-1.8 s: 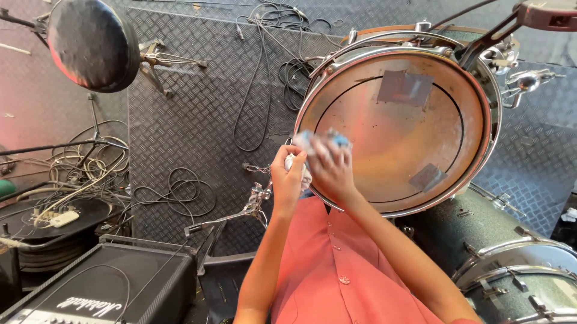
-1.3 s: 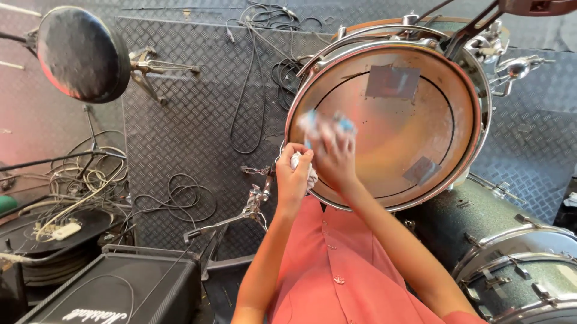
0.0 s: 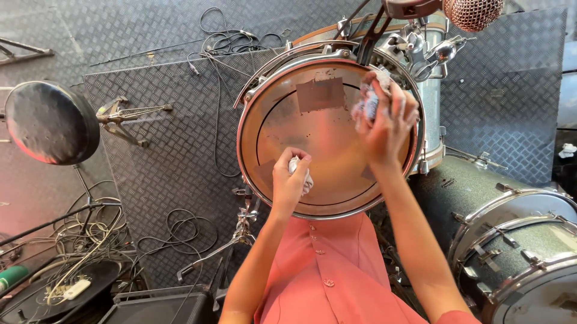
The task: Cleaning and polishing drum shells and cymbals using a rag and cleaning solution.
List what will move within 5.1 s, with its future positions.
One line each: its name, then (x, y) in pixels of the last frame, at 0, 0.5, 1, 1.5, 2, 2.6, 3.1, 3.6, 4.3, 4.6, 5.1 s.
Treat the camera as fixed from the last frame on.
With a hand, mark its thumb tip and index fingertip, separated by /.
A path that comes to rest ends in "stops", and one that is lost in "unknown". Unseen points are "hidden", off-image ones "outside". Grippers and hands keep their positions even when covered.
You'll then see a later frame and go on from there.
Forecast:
blue and white rag: (377, 101) (383, 139) (326, 129) (336, 109) (326, 132) (306, 149) (363, 163) (374, 170) (381, 152) (347, 88) (371, 110)
crumpled white wipe: (301, 173) (307, 171) (302, 179) (286, 195) (285, 222) (275, 228) (289, 218) (304, 207) (296, 185) (293, 178) (286, 166)
left hand: (306, 159)/(308, 159) (311, 156)/(313, 157) (308, 162)/(310, 163) (289, 179)/(289, 182) (289, 207)/(289, 206) (277, 214)/(277, 213) (295, 205)/(295, 204) (309, 195)/(310, 195) (300, 170)/(302, 174) (295, 164)/(298, 168) (286, 148)/(289, 154)
right hand: (361, 102)/(373, 81) (369, 145)/(381, 126) (314, 141)/(321, 128) (316, 128)/(326, 102) (309, 144)/(309, 134) (297, 164)/(292, 157) (351, 172)/(352, 161) (361, 183)/(364, 169) (369, 157)/(374, 140) (325, 98)/(340, 75) (362, 113)/(369, 98)

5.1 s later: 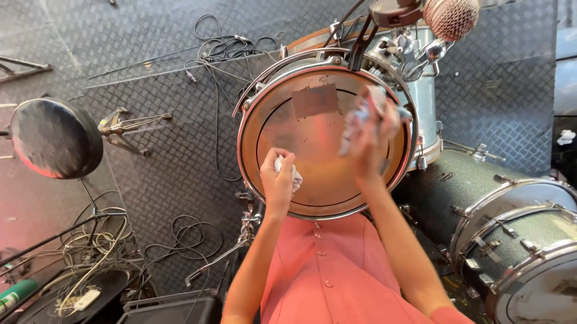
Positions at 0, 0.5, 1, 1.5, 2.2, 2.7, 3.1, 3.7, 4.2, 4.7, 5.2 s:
blue and white rag: (368, 115) (337, 96) (347, 110) (378, 132) (463, 277) outside outside outside outside outside outside
crumpled white wipe: (288, 172) (271, 180) (286, 184) (299, 181) (431, 269) outside outside outside outside outside outside
left hand: (287, 154)/(291, 160) (268, 162)/(272, 168) (284, 166)/(287, 172) (298, 160)/(302, 167) (452, 285)/(440, 257) outside outside outside outside outside outside
right hand: (360, 118)/(366, 103) (317, 111)/(321, 94) (327, 134)/(331, 121) (369, 136)/(376, 121) (460, 278)/(473, 255) outside outside outside outside outside outside

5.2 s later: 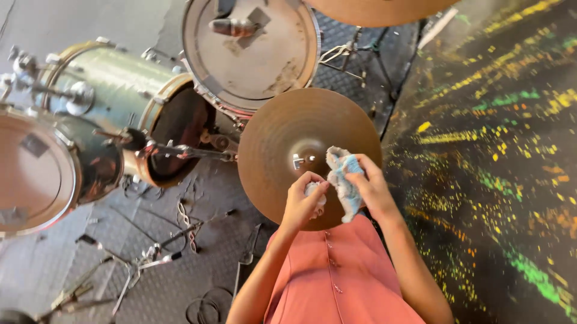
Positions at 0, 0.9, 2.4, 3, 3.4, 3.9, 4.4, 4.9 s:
blue and white rag: (346, 178) (294, 112) (272, 134) (273, 134) (325, 135) (306, 136) (308, 132) (315, 122)
crumpled white wipe: (316, 196) (301, 164) (291, 161) (292, 168) (285, 161) (290, 168) (290, 166) (287, 170)
bronze hi-hat cymbal: (309, 157) (309, 157) (297, 148) (296, 148) (298, 150) stops
left hand: (327, 185)/(323, 184) (309, 156)/(297, 149) (303, 155)/(286, 155) (300, 155)/(282, 158) (307, 158)/(281, 153) (306, 157)/(282, 157) (318, 161)/(278, 155) (308, 162)/(279, 163)
right hand: (346, 174)/(344, 162) (287, 120)/(283, 106) (272, 142)/(275, 135) (274, 144)/(269, 135) (317, 142)/(317, 138) (302, 146)/(301, 143) (305, 145)/(305, 138) (310, 130)/(311, 125)

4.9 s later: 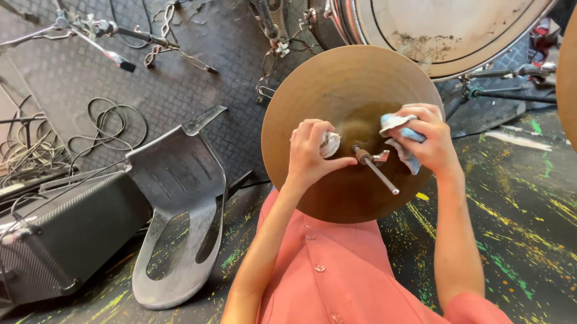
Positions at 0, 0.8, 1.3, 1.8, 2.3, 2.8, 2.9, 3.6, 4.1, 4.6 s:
blue and white rag: (402, 135) (355, 121) (370, 130) (366, 127) (363, 127) (392, 167) (386, 137) (361, 110) (370, 121) (390, 150)
crumpled white wipe: (329, 144) (316, 156) (324, 148) (333, 141) (333, 142) (321, 149) (324, 162) (319, 131) (329, 153) (310, 143)
left hand: (353, 160)/(331, 131) (335, 155)/(320, 142) (357, 159)/(342, 130) (355, 156)/(337, 126) (352, 161)/(338, 125) (334, 155)/(323, 131) (334, 158)/(323, 132) (346, 159)/(342, 126) (342, 170)/(341, 140) (335, 140)/(319, 120)
right hand: (388, 135)/(395, 132) (344, 126)/(345, 116) (356, 137)/(354, 128) (358, 131)/(357, 128) (348, 130)/(350, 127) (376, 164)/(376, 160) (375, 141)/(374, 136) (348, 115)/(352, 108) (354, 121)/(355, 118) (386, 133)/(390, 133)

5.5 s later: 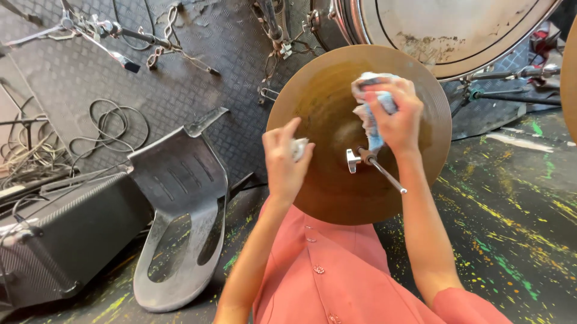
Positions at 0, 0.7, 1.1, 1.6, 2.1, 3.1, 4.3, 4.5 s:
blue and white rag: (376, 104) (413, 208) (292, 148) (299, 155) (306, 149) (323, 183) (321, 185) (346, 205)
crumpled white wipe: (298, 148) (261, 157) (265, 155) (263, 156) (264, 165) (264, 174) (299, 186) (304, 180)
left hand: (311, 147)/(297, 118) (273, 159)/(262, 138) (278, 158)/(274, 149) (275, 157)/(271, 154) (279, 169)/(271, 169) (279, 171)/(275, 169) (306, 186)/(307, 177) (315, 177)/(316, 174)
right hand: (370, 93)/(373, 88) (428, 204)/(429, 190) (281, 146)/(291, 136) (286, 151)/(291, 143) (291, 141)/(294, 138) (315, 170)/(321, 171) (302, 181)/(312, 179) (342, 196)/(350, 198)

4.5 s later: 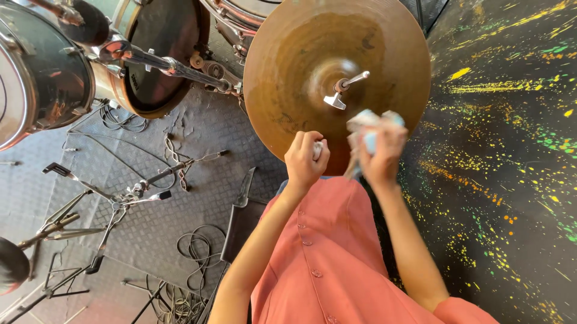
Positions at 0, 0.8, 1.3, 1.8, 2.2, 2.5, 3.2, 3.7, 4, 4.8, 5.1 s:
blue and white rag: (370, 137) (379, 87) (389, 70) (378, 69) (382, 47) (409, 14) (377, 14) (403, 26) (401, 51) outside (390, 40)
crumpled white wipe: (317, 150) (310, 141) (380, 117) (371, 114) (378, 104) (393, 93) (381, 96) (361, 105) (387, 85) (383, 90) (381, 92)
left hand: (323, 141)/(320, 137) (332, 134)/(307, 132) (388, 110)/(386, 108) (374, 102)/(370, 96) (383, 91)/(379, 93) (395, 81)/(394, 84) (381, 84)/(379, 87) (364, 92)/(362, 96) (388, 70)/(386, 77) (386, 76)/(382, 84) (385, 78)/(381, 87)
right hand: (358, 133)/(368, 129) (369, 87)/(380, 82) (381, 74)/(390, 68) (368, 75)/(373, 68) (375, 50)/(383, 45) (396, 12)/(404, 8) (365, 18)/(372, 14) (390, 25)/(395, 25) (391, 53)/(396, 55) outside (375, 42)/(383, 36)

